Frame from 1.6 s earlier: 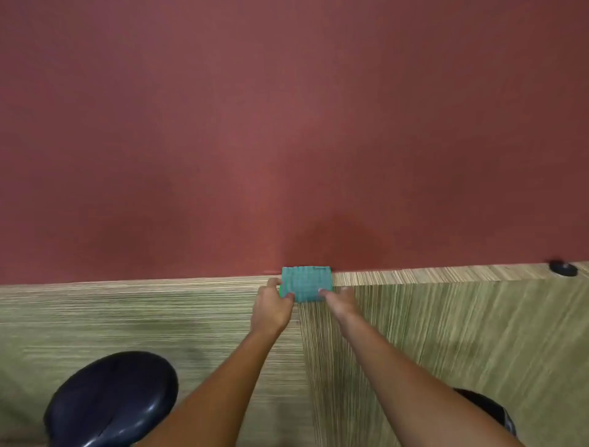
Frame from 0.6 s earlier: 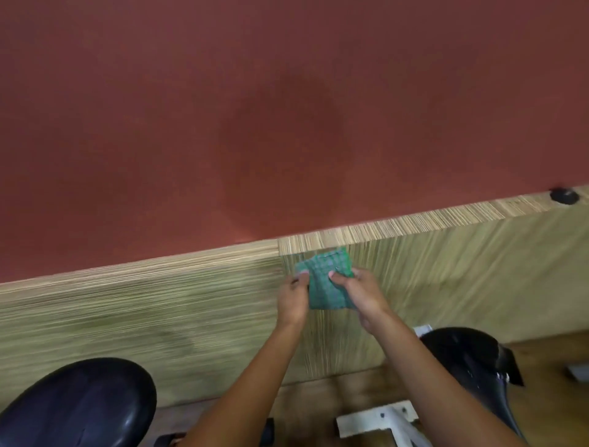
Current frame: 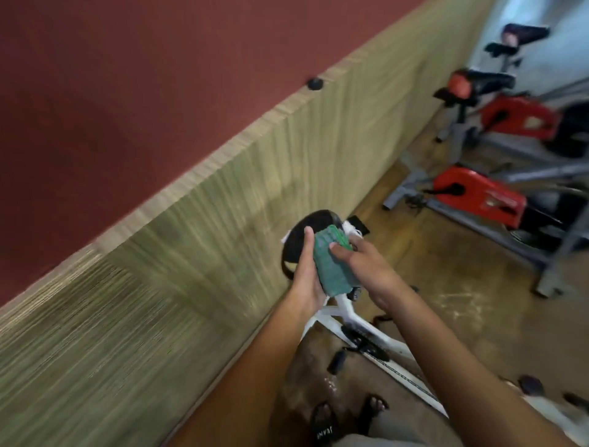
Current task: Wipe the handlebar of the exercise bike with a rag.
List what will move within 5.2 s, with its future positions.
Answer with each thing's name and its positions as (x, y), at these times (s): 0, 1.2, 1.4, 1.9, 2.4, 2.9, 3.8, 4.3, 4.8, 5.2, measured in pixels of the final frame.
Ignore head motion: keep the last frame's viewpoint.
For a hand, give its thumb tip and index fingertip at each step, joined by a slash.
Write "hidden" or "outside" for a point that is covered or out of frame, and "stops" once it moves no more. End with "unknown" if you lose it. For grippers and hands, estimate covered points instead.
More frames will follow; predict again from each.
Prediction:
green checked rag: (334, 261) outside outside hidden hidden hidden outside outside outside outside
left hand: (310, 231)/(344, 243) outside unknown
right hand: (330, 246)/(327, 246) outside outside unknown

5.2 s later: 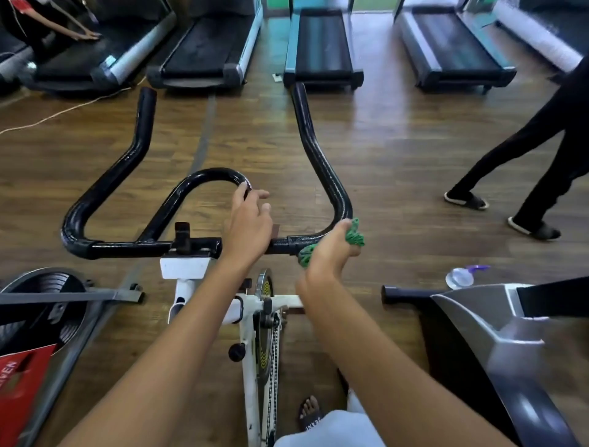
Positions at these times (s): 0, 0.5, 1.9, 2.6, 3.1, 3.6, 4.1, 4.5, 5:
green checked rag: (331, 246) (325, 245) (282, 124) (301, 109) (309, 160) (326, 208) (321, 220) (328, 215) (300, 193)
left hand: (264, 202)/(271, 194) (265, 207)/(273, 201) (281, 82)/(286, 110) (287, 57)/(305, 95) (302, 105)/(310, 141) (326, 157)/(325, 193) (351, 212)/(321, 236) (351, 217)/(320, 234) (311, 155)/(312, 186)
right hand: (345, 223)/(344, 241) (328, 221)/(337, 244) (302, 83)/(299, 83) (299, 93)/(297, 81) (303, 94)/(297, 85) (317, 142)/(315, 142) (317, 166)/(319, 142) (320, 165)/(318, 143) (316, 148)/(319, 143)

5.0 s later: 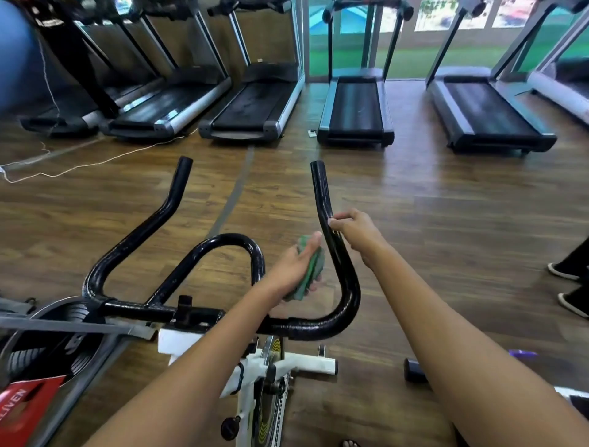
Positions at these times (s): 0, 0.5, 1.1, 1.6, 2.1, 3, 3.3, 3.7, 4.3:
green checked rag: (308, 268) (310, 186) (313, 172) (311, 194) (346, 274) (318, 309) (293, 265) (271, 255) (228, 323)
left hand: (321, 233)/(322, 261) (298, 156)/(331, 171) (301, 148)/(336, 165) (300, 168)/(335, 185) (349, 257)/(368, 267) (334, 283)/(323, 312) (311, 227)/(321, 250) (272, 240)/(275, 234) (183, 263)/(179, 266)
right hand: (330, 222)/(334, 216) (320, 174)/(321, 164) (319, 169)/(322, 158) (320, 167)/(322, 158) (322, 169)/(324, 160) (328, 217)/(323, 212) (321, 227)/(304, 236) (263, 232)/(242, 238) (224, 348)/(215, 291)

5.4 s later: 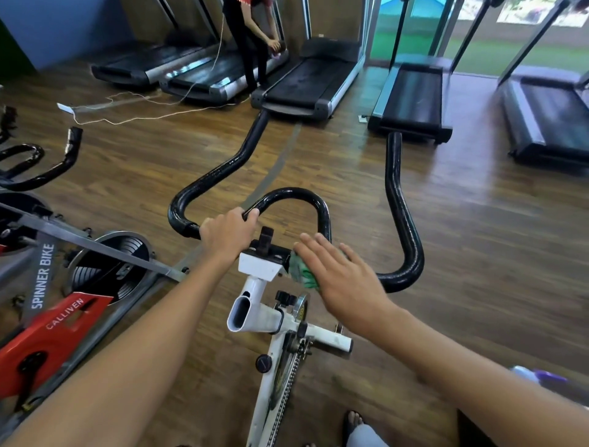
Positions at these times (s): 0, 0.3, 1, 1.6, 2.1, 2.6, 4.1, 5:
green checked rag: (303, 269) (317, 245) (289, 188) (232, 223) (208, 199) (235, 230) (164, 183) (178, 233)
left hand: (254, 206)/(240, 220) (253, 204)/(243, 219) (178, 189)/(182, 198) (176, 191)/(182, 197) (182, 194)/(186, 196) (183, 194)/(185, 196) (128, 142)/(179, 160) (165, 195)/(186, 213)
right hand: (323, 281)/(299, 239) (318, 252)/(313, 218) (278, 190)/(293, 174) (219, 226)/(220, 219) (183, 190)/(203, 202) (207, 244)/(215, 212) (152, 159)/(151, 160) (258, 181)/(273, 200)

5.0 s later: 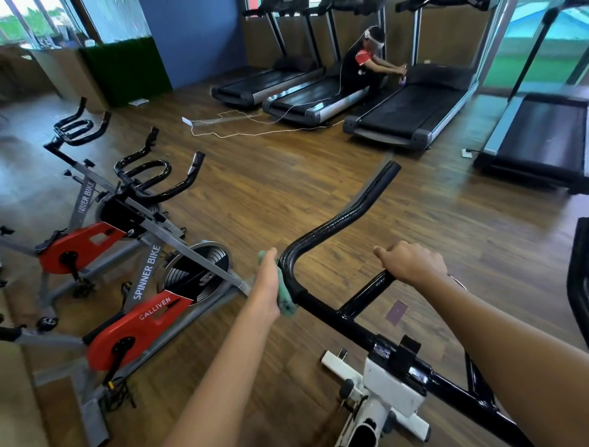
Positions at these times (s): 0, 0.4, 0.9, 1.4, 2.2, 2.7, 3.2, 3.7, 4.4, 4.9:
green checked rag: (283, 289) (281, 277) (328, 230) (369, 189) (391, 168) (369, 191) (286, 243) (282, 290) (320, 318) (278, 222)
left hand: (278, 247)/(293, 266) (270, 236)/(282, 252) (352, 191)/(347, 210) (376, 166)/(380, 194) (402, 175)/(379, 154) (381, 198)/(361, 181) (298, 246)/(275, 244) (293, 275)/(287, 291) (303, 287)/(312, 309) (297, 216)/(280, 214)
right hand: (377, 243)/(389, 266) (374, 251)/(392, 285) (374, 245)/(386, 260) (374, 241)/(386, 256) (374, 241)/(386, 253) (380, 245)/(389, 254) (384, 251)/(394, 261) (379, 252)/(394, 264) (385, 253)/(394, 266) (381, 247)/(391, 263)

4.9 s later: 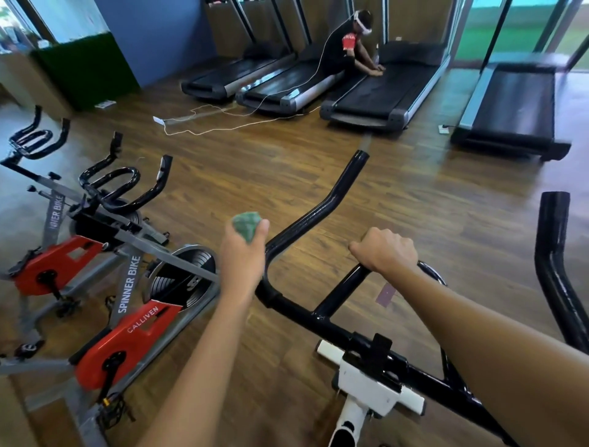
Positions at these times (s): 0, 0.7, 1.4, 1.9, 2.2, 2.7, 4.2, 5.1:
green checked rag: (246, 226) (348, 152) (347, 196) (273, 242) (288, 314) (301, 318) outside (580, 262)
left hand: (265, 218)/(248, 217) (367, 141)/(359, 163) (344, 163)/(352, 196) (270, 215)/(283, 251) (262, 285)/(281, 302) (272, 290)/(290, 308) (546, 206)/(545, 202) (550, 204)/(568, 196)
right hand: (356, 238)/(368, 254) (357, 233)/(365, 245) (360, 231)/(366, 244) (363, 235)/(370, 249) (361, 236)/(366, 251) (357, 235)/(368, 252) (580, 216)/(546, 235) (573, 238)/(542, 257)

